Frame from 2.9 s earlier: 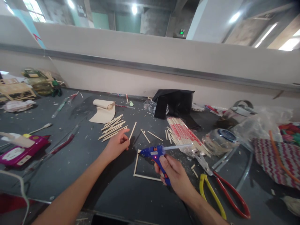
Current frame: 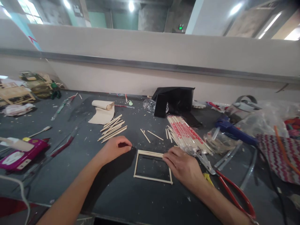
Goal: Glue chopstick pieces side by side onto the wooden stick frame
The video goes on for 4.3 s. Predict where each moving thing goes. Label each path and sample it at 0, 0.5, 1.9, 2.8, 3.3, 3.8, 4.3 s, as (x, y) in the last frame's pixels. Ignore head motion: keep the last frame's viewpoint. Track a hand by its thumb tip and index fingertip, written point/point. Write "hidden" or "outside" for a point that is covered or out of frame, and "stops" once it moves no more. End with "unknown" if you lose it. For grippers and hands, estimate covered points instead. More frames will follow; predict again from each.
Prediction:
left hand: (130, 147)/(131, 148) (134, 153)/(136, 154) (136, 154)/(136, 155) (140, 153)/(141, 151) (140, 153)/(141, 152) (136, 151)/(138, 151) (137, 152)/(137, 153)
right hand: (165, 157)/(164, 161) (164, 158)/(163, 161) (178, 159)/(176, 160) (171, 158)/(168, 157) (170, 157)/(168, 158) (175, 157)/(170, 155) (174, 157)/(170, 158)

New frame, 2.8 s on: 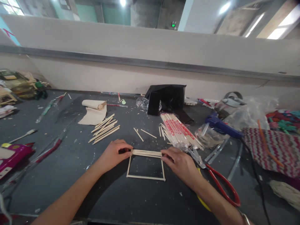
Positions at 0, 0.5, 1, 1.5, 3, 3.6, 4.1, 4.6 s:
left hand: (132, 153)/(134, 151) (133, 152)/(134, 151) (129, 150)/(130, 150) (130, 151)/(130, 153) (132, 153)/(134, 151) (125, 141)/(125, 146) (106, 134)/(108, 134) (103, 138)/(105, 138)
right hand: (163, 156)/(161, 155) (163, 155)/(161, 156) (167, 154)/(163, 152) (166, 155)/(163, 155) (162, 155)/(160, 156) (168, 153)/(165, 155) stops

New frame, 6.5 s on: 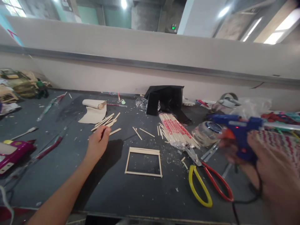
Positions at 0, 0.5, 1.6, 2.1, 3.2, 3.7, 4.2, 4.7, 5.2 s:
blue hot glue gun: (240, 131) (189, 165) (186, 164) (187, 164) (185, 164) (186, 164) (186, 164) (192, 163) (152, 157)
right hand: (243, 133)/(225, 134) (194, 167)/(182, 168) (189, 167)/(179, 169) (189, 166)/(180, 169) (188, 167)/(179, 170) (188, 167)/(180, 172) (188, 167)/(179, 172) (195, 167)/(184, 169) (157, 159)/(151, 170)

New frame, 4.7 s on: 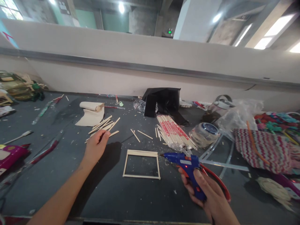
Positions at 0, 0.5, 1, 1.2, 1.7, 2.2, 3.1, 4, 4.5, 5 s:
blue hot glue gun: (189, 165) (150, 159) (144, 156) (144, 156) (144, 156) (144, 156) (145, 157) (144, 156) (151, 155) (250, 110)
wooden chopstick piece: (113, 126) (113, 126) (113, 126) (113, 126) (113, 127) (112, 126) (112, 126) (112, 126) (112, 126) (120, 130)
right hand: (192, 169)/(182, 171) (154, 162)/(149, 173) (146, 158)/(143, 169) (146, 159)/(143, 169) (146, 158)/(143, 170) (146, 159)/(144, 171) (147, 159)/(143, 169) (147, 158)/(144, 168) (156, 158)/(148, 167) (247, 123)/(243, 118)

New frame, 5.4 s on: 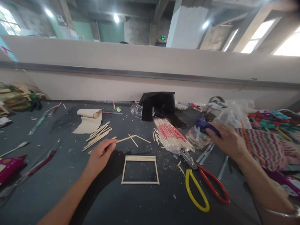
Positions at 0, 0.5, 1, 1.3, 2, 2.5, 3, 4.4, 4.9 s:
wooden chopstick piece: (124, 139) (144, 159) (139, 162) (139, 161) (139, 161) stops
left hand: (115, 145)/(118, 142) (136, 163)/(141, 161) (121, 150)/(122, 152) (123, 154)/(124, 155) (125, 159)/(127, 156) (126, 161)/(127, 157) (124, 159)/(127, 155) stops
right hand: (206, 129)/(206, 123) (161, 168)/(156, 162) (150, 162)/(151, 167) (151, 161)/(152, 166) (150, 161)/(151, 165) (150, 160)/(151, 164) (154, 157)/(153, 159) (161, 159)/(159, 162) (160, 159)/(160, 163)

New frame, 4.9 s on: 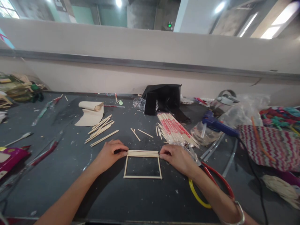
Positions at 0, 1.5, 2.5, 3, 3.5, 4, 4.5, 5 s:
rectangular wooden stick frame: (143, 164) (143, 164) (143, 164) (143, 165) (141, 155) stops
wooden chopstick piece: (143, 156) (143, 156) (143, 156) (143, 156) (141, 148) (140, 148) (140, 148) hidden
left hand: (127, 152)/(129, 150) (131, 157)/(130, 150) (130, 154)/(131, 148) (131, 156)/(131, 151) (128, 145)/(129, 142) (119, 136)/(115, 142) (112, 129)/(108, 140) (132, 135)/(125, 140)
right hand: (163, 154)/(162, 158) (159, 158)/(155, 152) (157, 157)/(155, 151) (157, 156)/(154, 153) (159, 145)/(155, 141) (161, 144)/(158, 146) (160, 142)/(158, 146) (161, 147)/(158, 147)

